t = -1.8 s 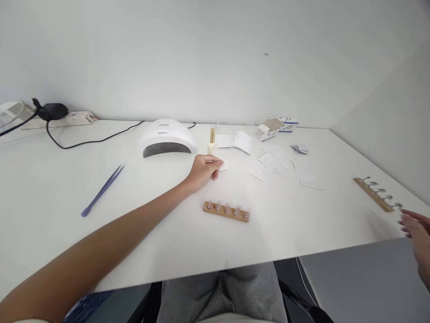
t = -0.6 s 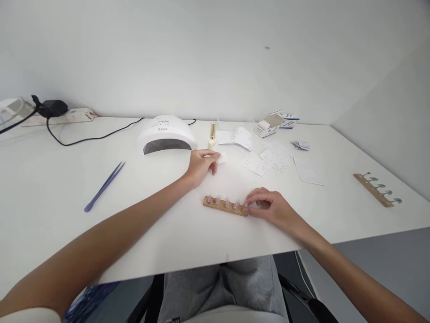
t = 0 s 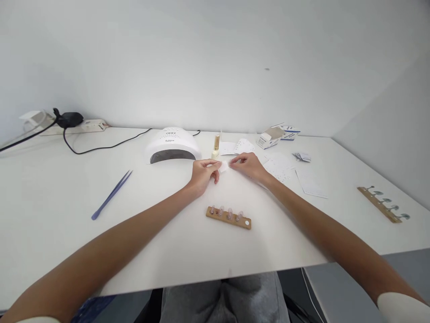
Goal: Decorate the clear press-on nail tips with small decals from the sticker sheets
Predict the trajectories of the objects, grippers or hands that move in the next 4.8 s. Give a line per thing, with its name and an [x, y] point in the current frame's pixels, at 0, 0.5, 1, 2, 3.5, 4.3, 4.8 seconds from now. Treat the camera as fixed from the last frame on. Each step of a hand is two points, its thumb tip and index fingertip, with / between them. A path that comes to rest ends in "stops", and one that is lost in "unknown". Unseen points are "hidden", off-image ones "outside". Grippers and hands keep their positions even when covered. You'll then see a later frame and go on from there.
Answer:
clear nail tip on metal stand: [239, 216] [239, 216] [239, 216] [239, 216] [234, 178] [227, 170] [227, 170]
curled white sticker sheet: [245, 145] [245, 145] [249, 148] [254, 151] stops

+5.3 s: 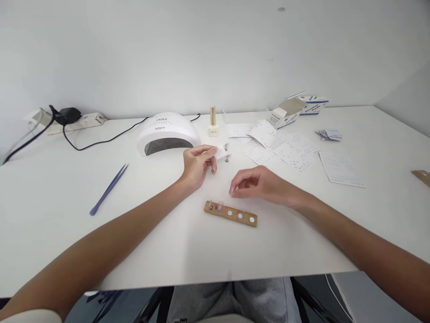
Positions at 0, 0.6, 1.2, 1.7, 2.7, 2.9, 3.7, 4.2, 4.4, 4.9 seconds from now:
small white wipe: [220, 153] [235, 165] [241, 168] [241, 166] [242, 166] [241, 165] [232, 160] [239, 164] [239, 162] [233, 160]
clear nail tip on metal stand: [232, 190] [237, 167] [241, 170] [240, 167] [240, 168] [239, 167] [237, 165] [238, 167] [238, 165] [238, 163]
left hand: [219, 148]/[219, 153] [236, 165]/[241, 167] [235, 170]/[248, 167] [233, 167]/[245, 166] [233, 168]/[245, 167] [233, 167]/[244, 166] [232, 162]/[238, 163] [233, 166]/[243, 165] [232, 165]/[241, 163] [231, 163]/[239, 162]
right hand: [232, 195]/[232, 194] [238, 171]/[237, 173] [238, 173]/[239, 176] [238, 169]/[240, 172] [237, 172]/[240, 175] [238, 170]/[240, 172] [238, 169]/[239, 170] [236, 168]/[237, 171] [237, 167]/[239, 169] [240, 163]/[241, 165]

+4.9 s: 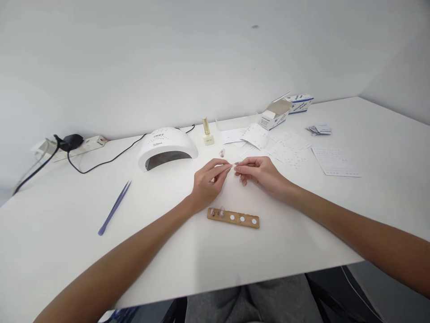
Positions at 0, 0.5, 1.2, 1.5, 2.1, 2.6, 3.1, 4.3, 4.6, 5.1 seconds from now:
small white wipe: [229, 166] [236, 170] [235, 168] [233, 167] [220, 162] [213, 158] stops
wooden nail tip holder: [233, 217] [233, 217] [233, 217] [233, 217] [233, 217] [233, 217] [233, 217] [234, 222] [234, 225] [234, 226]
clear nail tip on metal stand: [234, 168] [237, 172] [236, 171] [235, 168] [235, 167] [229, 175] [230, 178] stops
clear nail tip on metal stand: [222, 213] [222, 213] [222, 213] [222, 213] [222, 213] [222, 213] [222, 213] [222, 213] [222, 213] [222, 225]
left hand: [228, 169]/[235, 168] [231, 174]/[240, 171] [229, 173]/[239, 171] [228, 172]/[237, 170] [219, 159]/[220, 162] [213, 155]/[213, 158] stops
right hand: [236, 168]/[238, 170] [236, 174]/[237, 177] [235, 173]/[237, 173] [237, 169]/[237, 171] [237, 167]/[237, 166] [230, 178]/[231, 177] [228, 181]/[229, 177] [245, 229]/[232, 222] [234, 227]/[229, 217] [225, 230]/[225, 226]

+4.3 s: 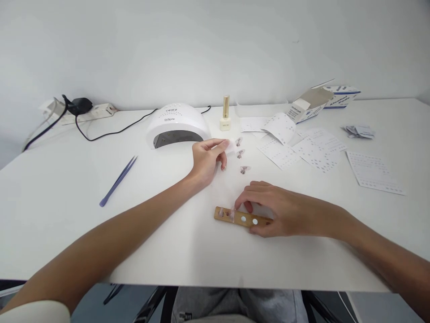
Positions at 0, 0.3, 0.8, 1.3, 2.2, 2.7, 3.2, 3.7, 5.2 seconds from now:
right hand: [256, 229]/[242, 218] [246, 225]/[239, 213] [234, 227]/[233, 221] [234, 227]/[234, 220] [245, 221]/[236, 211] [249, 187]/[244, 194] [240, 223]/[239, 215] [231, 225]/[232, 223] [235, 218]/[233, 214]

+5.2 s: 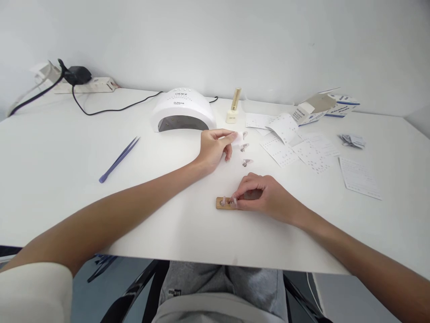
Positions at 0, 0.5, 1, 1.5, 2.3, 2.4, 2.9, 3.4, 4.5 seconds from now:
small white wipe: [238, 139] [238, 140] [239, 140] [239, 140] [239, 139] [238, 140] [239, 140] [239, 140] [253, 156]
clear nail tip on metal stand: [233, 201] [234, 198] [235, 199] [237, 201] [284, 175] [287, 177] [284, 175] [273, 172] [251, 164]
left hand: [240, 133]/[238, 139] [240, 133]/[239, 139] [240, 134]/[238, 139] [240, 134]/[239, 141] [240, 134]/[239, 140] [240, 134]/[239, 140] [240, 135]/[238, 140] [240, 135]/[239, 140] [253, 155]/[258, 159]
right hand: [234, 205]/[232, 201] [233, 201]/[232, 199] [233, 203]/[235, 203] [234, 204]/[236, 204] [282, 179]/[279, 180] [286, 182]/[283, 180] [282, 180]/[278, 177] [268, 174]/[269, 173] [255, 168]/[256, 171]

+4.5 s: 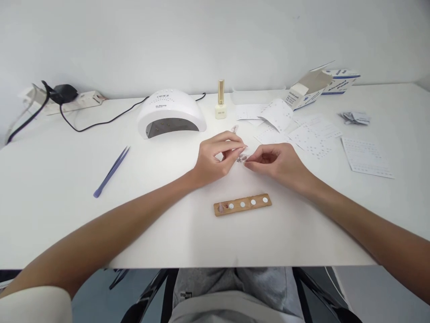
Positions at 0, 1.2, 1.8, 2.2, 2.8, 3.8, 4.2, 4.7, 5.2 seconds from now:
small white wipe: [243, 151] [252, 152] [241, 143] [232, 137] [256, 153] [258, 148] [257, 147] [254, 147] [251, 145]
clear nail tip on metal stand: [244, 159] [250, 156] [252, 150] [249, 152] [253, 157] [256, 153] [255, 151] [257, 147] [258, 141]
left hand: [243, 150]/[249, 153] [243, 156]/[257, 153] [239, 142]/[243, 144] [231, 131]/[233, 138] [244, 157]/[263, 154] [244, 156]/[262, 150] [243, 154]/[263, 147] [243, 153]/[261, 144] [242, 150]/[256, 144]
right hand: [248, 164]/[250, 166] [251, 157]/[254, 160] [252, 154]/[259, 156] [249, 155]/[258, 159] [252, 158]/[260, 163] [251, 158]/[263, 161] [253, 155]/[262, 157] [256, 150]/[261, 153] [259, 145]/[263, 148]

